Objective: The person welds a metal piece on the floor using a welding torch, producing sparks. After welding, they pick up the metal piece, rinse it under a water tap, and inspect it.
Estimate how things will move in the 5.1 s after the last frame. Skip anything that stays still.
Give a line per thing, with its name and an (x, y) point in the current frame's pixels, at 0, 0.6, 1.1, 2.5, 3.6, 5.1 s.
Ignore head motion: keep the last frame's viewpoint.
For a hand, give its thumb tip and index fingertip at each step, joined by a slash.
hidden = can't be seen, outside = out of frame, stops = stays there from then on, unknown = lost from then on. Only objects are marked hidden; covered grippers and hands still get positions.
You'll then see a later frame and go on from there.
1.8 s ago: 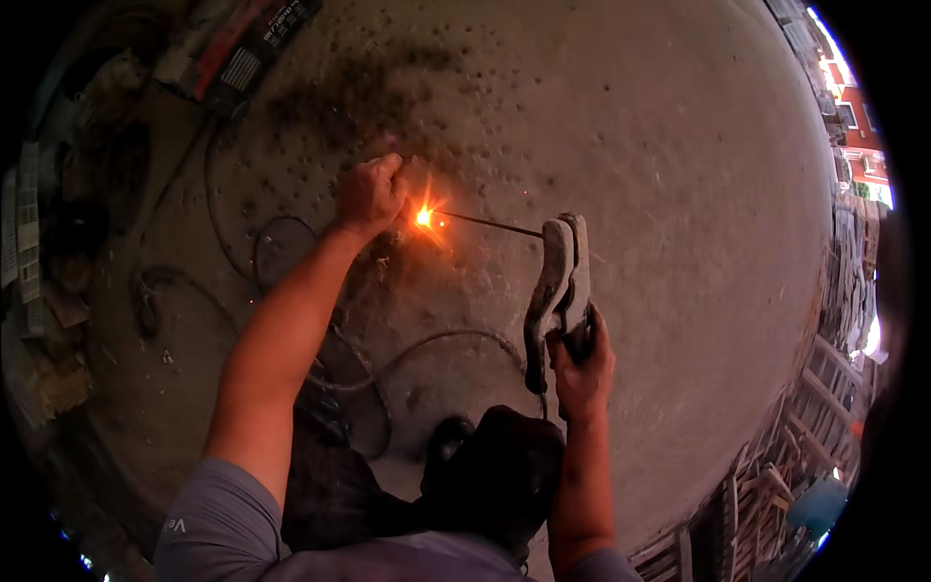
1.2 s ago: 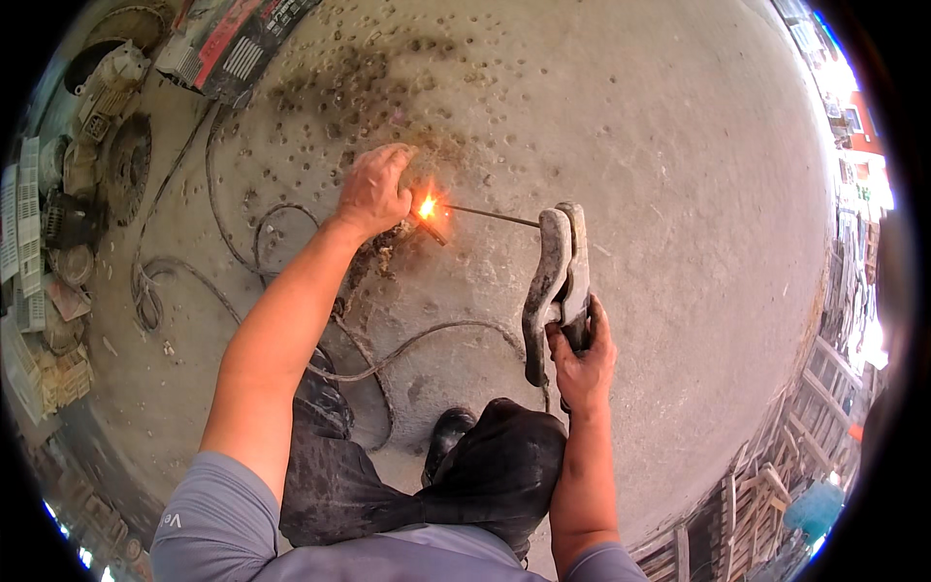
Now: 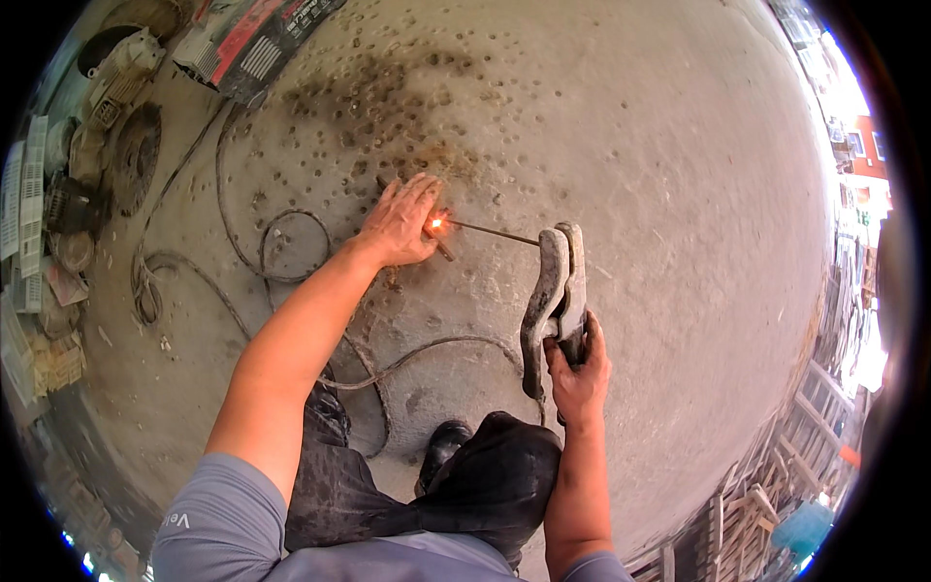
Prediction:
welding electrode holder with rod: (559, 298) (557, 296) (560, 292) (559, 294) (619, 281) (595, 303)
left hand: (432, 236)/(436, 180) (432, 252)/(433, 206) (452, 237)/(454, 177) (447, 260)/(456, 219) (432, 145)/(419, 144) (401, 187)/(413, 150)
right hand: (554, 341)/(582, 310) (550, 340)/(581, 307) (551, 335)/(583, 304) (546, 339)/(580, 306) (602, 319)/(633, 296) (583, 343)/(613, 313)

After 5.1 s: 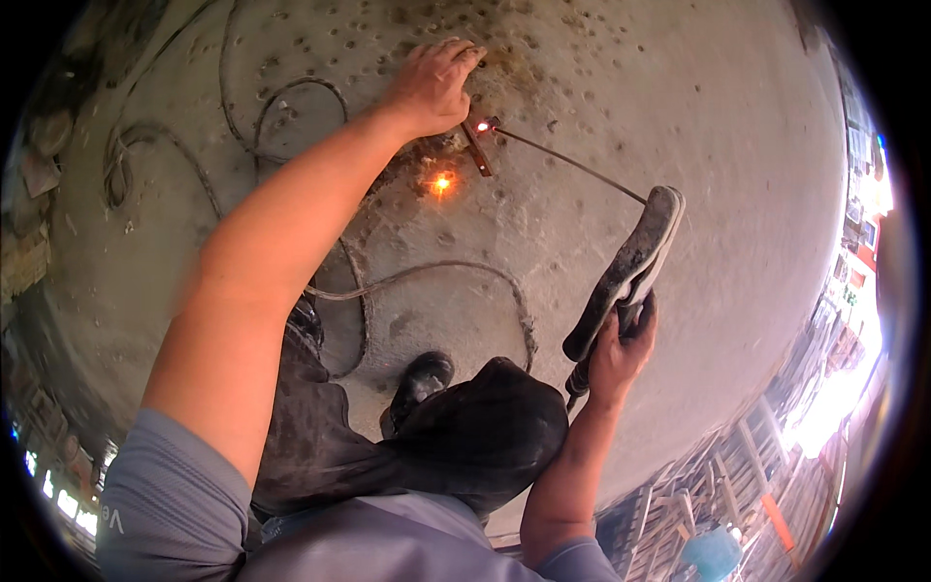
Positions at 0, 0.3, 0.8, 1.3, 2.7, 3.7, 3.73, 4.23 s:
welding electrode holder with rod: (631, 269) (630, 263) (617, 260) (612, 258) (606, 258) (644, 279) (644, 281) (622, 268)
left hand: (452, 83)/(477, 48) (452, 93)/(484, 56) (483, 155)/(494, 84) (484, 157)/(496, 84) (464, 168)/(476, 127) (540, 37)/(526, 29) (544, 37)/(530, 29) (516, 53)/(495, 53)
right hand: (612, 307)/(644, 285) (604, 303)/(638, 286) (594, 302)/(627, 283) (589, 301)/(625, 280) (585, 301)/(618, 276) (621, 316)/(651, 295) (620, 316)/(649, 296) (600, 312)/(631, 292)

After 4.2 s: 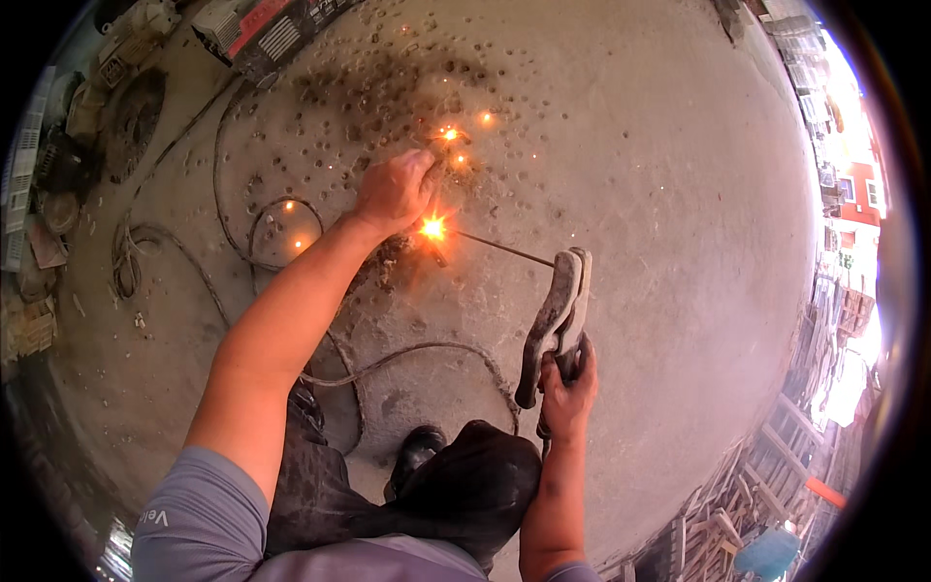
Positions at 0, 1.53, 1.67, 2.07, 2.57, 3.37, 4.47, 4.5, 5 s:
welding electrode holder with rod: (560, 317) (545, 305) (564, 312) (565, 315) (552, 317) (552, 314) (567, 313) (573, 313) (562, 308)
left hand: (439, 168)/(427, 169) (447, 251)/(460, 200) (442, 231)/(446, 184) (428, 195)/(421, 176) (433, 190)/(421, 191) (416, 208)/(432, 179) (448, 218)/(446, 171) (446, 210)/(444, 166) (426, 182)/(421, 171)

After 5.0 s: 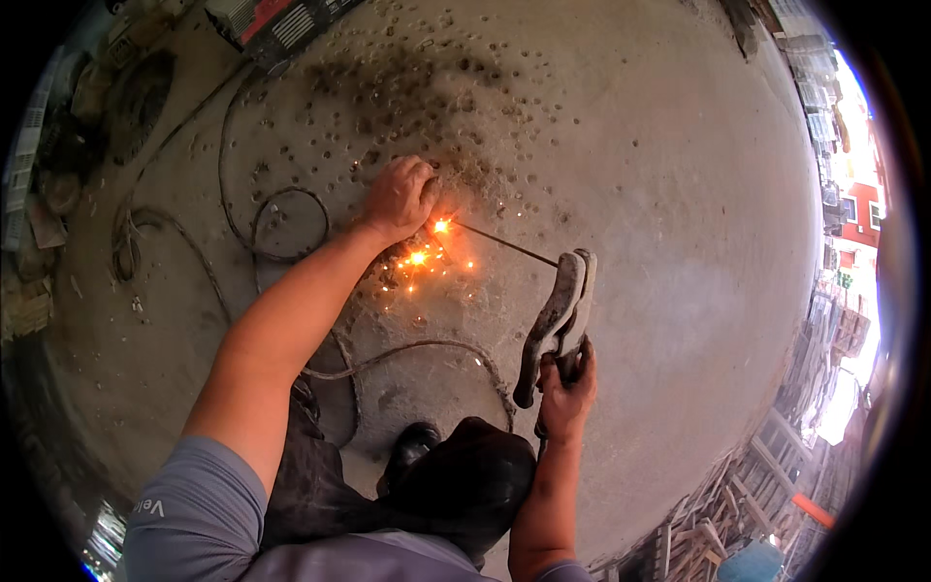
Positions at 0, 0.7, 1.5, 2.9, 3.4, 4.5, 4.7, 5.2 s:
welding electrode holder with rod: (563, 319) (554, 313) (545, 306) (565, 309) (566, 306) (602, 307) (608, 308) (605, 294)
left hand: (435, 186)/(429, 174) (425, 195)/(437, 171) (447, 243)/(462, 200) (432, 177)/(422, 171) (433, 196)/(443, 175) (431, 180)/(432, 148) stops
right hand: (545, 358)/(576, 337) (537, 355)/(571, 331) (532, 346)/(566, 319) (548, 352)/(583, 327) (553, 346)/(584, 322) (584, 330)/(603, 308) (592, 327)/(604, 309) (586, 304)/(599, 295)

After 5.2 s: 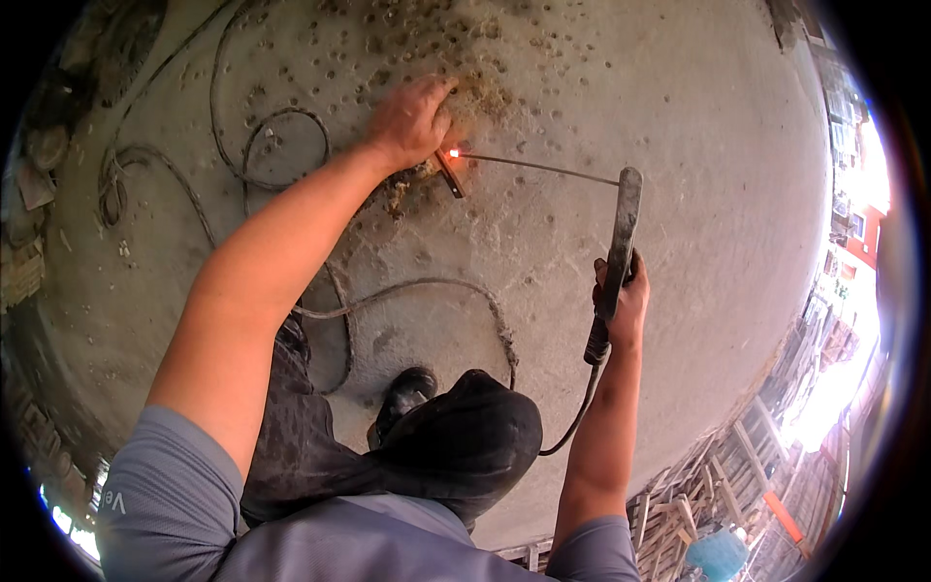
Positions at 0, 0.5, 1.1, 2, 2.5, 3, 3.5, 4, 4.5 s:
welding electrode holder with rod: (618, 253) (615, 244) (608, 237) (632, 267) (619, 262) (613, 258) (612, 255) (610, 254) (642, 282)
left hand: (441, 111)/(450, 79) (450, 160)/(459, 119) (447, 180)/(460, 151) (447, 83)/(435, 91) (460, 106)/(442, 111) (457, 149)/(462, 115) (467, 172)/(478, 130) (444, 193)/(441, 183) (470, 146)/(467, 103)
right hand: (598, 261)/(611, 253) (594, 255)/(609, 243) (605, 256)/(611, 237) (614, 274)/(627, 263) (601, 276)/(623, 259) (597, 272)/(618, 256) (596, 269)/(615, 253) (597, 273)/(611, 249) (620, 287)/(638, 276)

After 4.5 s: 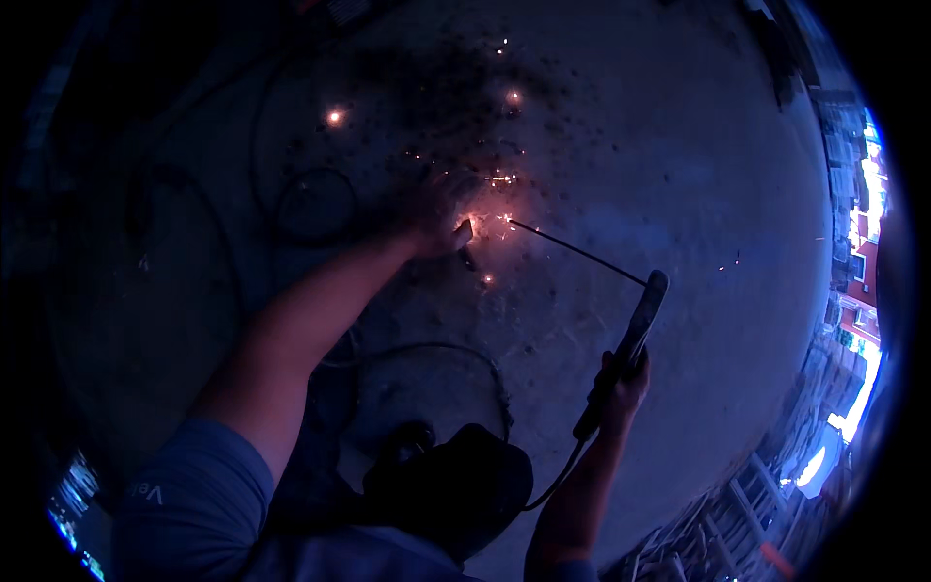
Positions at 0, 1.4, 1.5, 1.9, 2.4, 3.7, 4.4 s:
welding electrode holder with rod: (628, 346) (589, 335) stops
left hand: (477, 218)/(478, 177) (449, 194)/(461, 175) (451, 202)/(463, 179) (472, 240)/(484, 201) (478, 265)/(498, 217) (471, 259)/(486, 205) (475, 268)/(494, 215)
right hand: (607, 351)/(625, 341) (573, 361)/(601, 342) stops

